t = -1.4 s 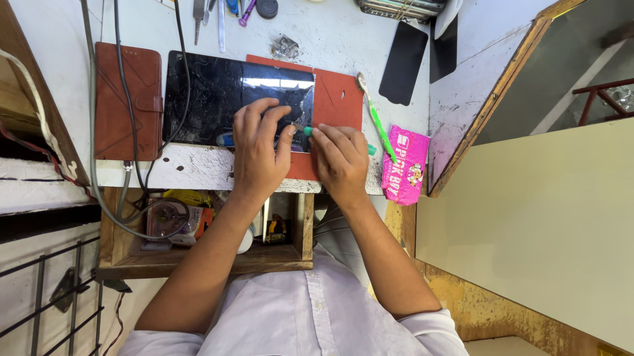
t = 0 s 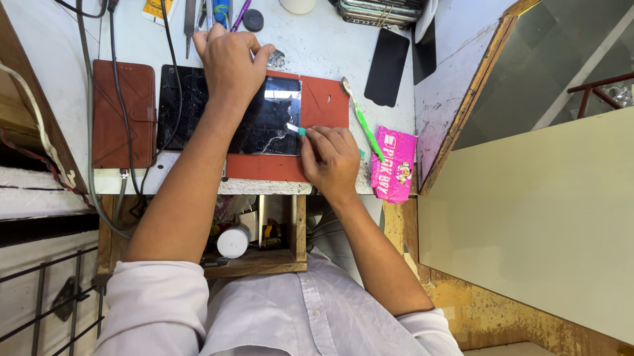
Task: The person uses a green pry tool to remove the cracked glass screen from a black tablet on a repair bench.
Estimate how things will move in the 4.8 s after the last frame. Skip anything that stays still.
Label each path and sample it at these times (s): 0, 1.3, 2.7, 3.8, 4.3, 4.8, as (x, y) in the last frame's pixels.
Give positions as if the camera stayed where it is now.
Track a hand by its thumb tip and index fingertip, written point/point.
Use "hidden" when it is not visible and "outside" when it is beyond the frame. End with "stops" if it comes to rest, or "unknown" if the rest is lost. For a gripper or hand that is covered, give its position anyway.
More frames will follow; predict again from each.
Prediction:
left hand: (271, 48)/(258, 56) (288, 138)/(275, 147) (296, 143)/(274, 104) (295, 144)/(266, 97) (297, 138)/(269, 93) (295, 138)/(269, 93)
right hand: (306, 137)/(309, 130) (318, 143)/(324, 135) (307, 141)/(310, 132) (306, 143)/(306, 130) stops

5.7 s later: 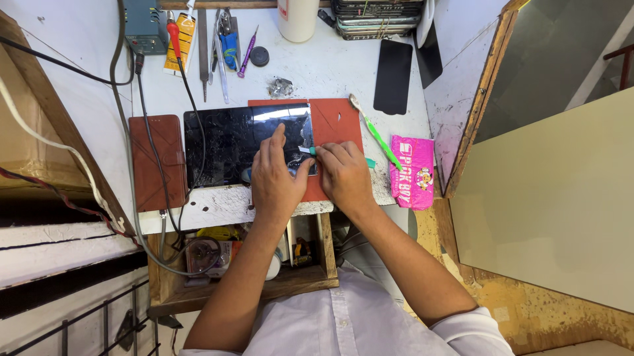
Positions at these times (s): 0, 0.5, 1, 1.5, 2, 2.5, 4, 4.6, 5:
left hand: (312, 162)/(281, 125) (312, 162)/(281, 126) (312, 162)/(281, 126) (311, 161)/(280, 127) (295, 153)/(289, 141) (284, 145)/(282, 146) (311, 164)/(283, 131) stops

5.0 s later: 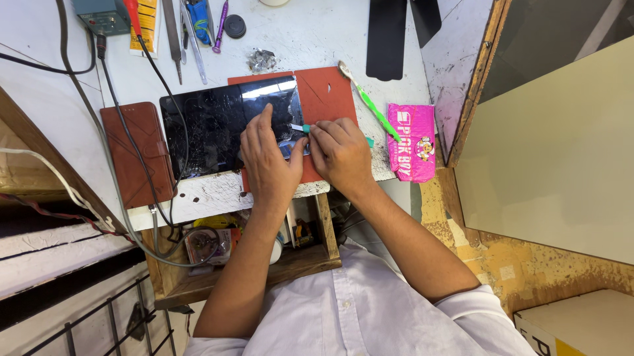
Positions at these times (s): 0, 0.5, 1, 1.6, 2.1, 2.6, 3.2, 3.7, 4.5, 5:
green pry tool with metal blade: (332, 134) (331, 134) (331, 133) (332, 134) (335, 133) (329, 127) (333, 127) (330, 124) (324, 123) (325, 122)
right hand: (313, 138)/(311, 127) (314, 140)/(311, 127) (315, 138)/(311, 125) (315, 138)/(311, 125) (322, 141)/(318, 126) (314, 137)/(310, 129) (315, 139)/(317, 136) (317, 133)/(314, 130) (305, 127)/(304, 127) (307, 125)/(306, 123)

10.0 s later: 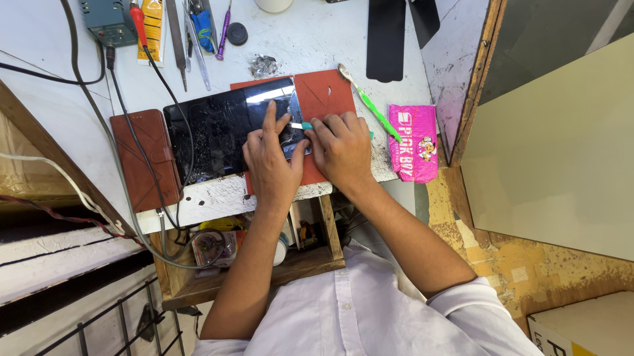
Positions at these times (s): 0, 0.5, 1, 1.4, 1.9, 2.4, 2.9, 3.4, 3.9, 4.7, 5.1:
left hand: (305, 143)/(271, 104) (298, 140)/(263, 106) (290, 138)/(262, 109) (284, 136)/(269, 114) (283, 136)/(282, 136) (255, 96)/(252, 99) (245, 65)/(241, 69) (300, 141)/(261, 109) stops
right hand: (309, 132)/(313, 120) (309, 132)/(313, 121) (309, 130)/(313, 120) (312, 125)/(317, 121) (308, 134)/(313, 133) (316, 125)/(324, 127) (318, 124)/(329, 123) (309, 132)/(318, 124) (308, 130)/(316, 122) (312, 130)/(313, 118) (311, 129)/(312, 115)

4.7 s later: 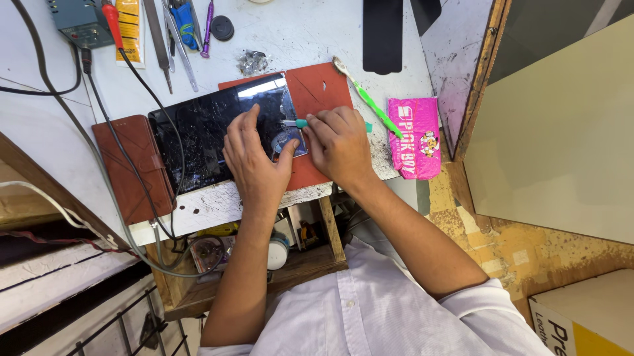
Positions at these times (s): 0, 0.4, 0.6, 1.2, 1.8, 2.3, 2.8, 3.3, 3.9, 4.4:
left hand: (298, 144)/(255, 107) (296, 142)/(256, 108) (284, 136)/(258, 111) (271, 130)/(271, 132) (246, 67)/(240, 65) (246, 68)/(233, 68) (228, 71)/(222, 70) (242, 71)/(238, 71) (235, 61)/(224, 73) (229, 60)/(225, 55)
right hand: (307, 130)/(307, 117) (306, 128)/(306, 114) (307, 129)/(308, 116) (300, 140)/(300, 128) (310, 127)/(314, 116) (307, 133)/(314, 120) stops

